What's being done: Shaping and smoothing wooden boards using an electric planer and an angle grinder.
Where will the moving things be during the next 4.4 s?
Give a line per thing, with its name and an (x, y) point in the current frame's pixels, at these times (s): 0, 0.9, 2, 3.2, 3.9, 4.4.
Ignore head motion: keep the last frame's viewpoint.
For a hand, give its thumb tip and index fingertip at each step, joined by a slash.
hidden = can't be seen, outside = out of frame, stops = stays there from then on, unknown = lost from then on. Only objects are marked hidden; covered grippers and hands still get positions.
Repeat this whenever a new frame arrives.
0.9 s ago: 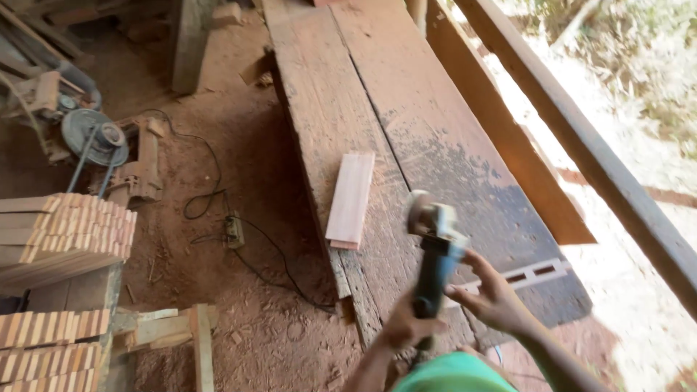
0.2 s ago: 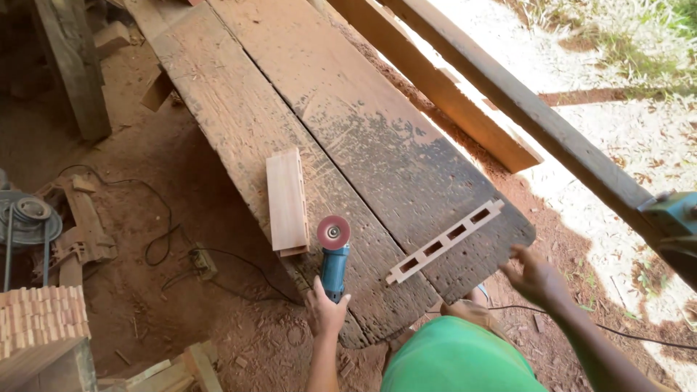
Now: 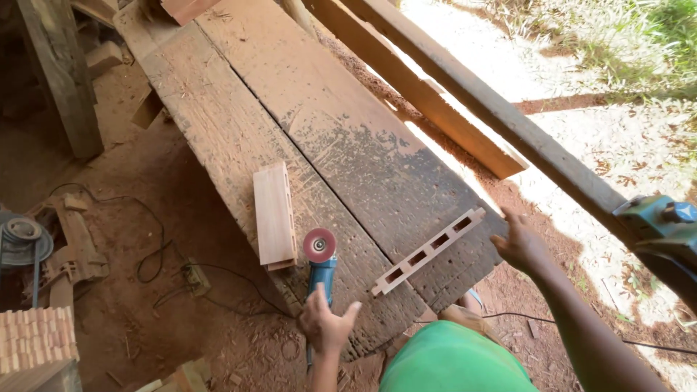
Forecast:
wooden board with mortise slots: (428, 252) (468, 246) (423, 236) (437, 242) (436, 226) (436, 226)
teal electric planer: (667, 242) (667, 242) (667, 242) (667, 242) (667, 242) (575, 279)
left hand: (359, 304)/(320, 284) (403, 260)/(391, 251) (422, 261)/(407, 245) (442, 298)/(423, 263) (456, 290)/(421, 250) (456, 285)/(421, 250)
right hand: (490, 239)/(499, 208) (511, 264)/(505, 259) (459, 278)/(449, 228) unknown

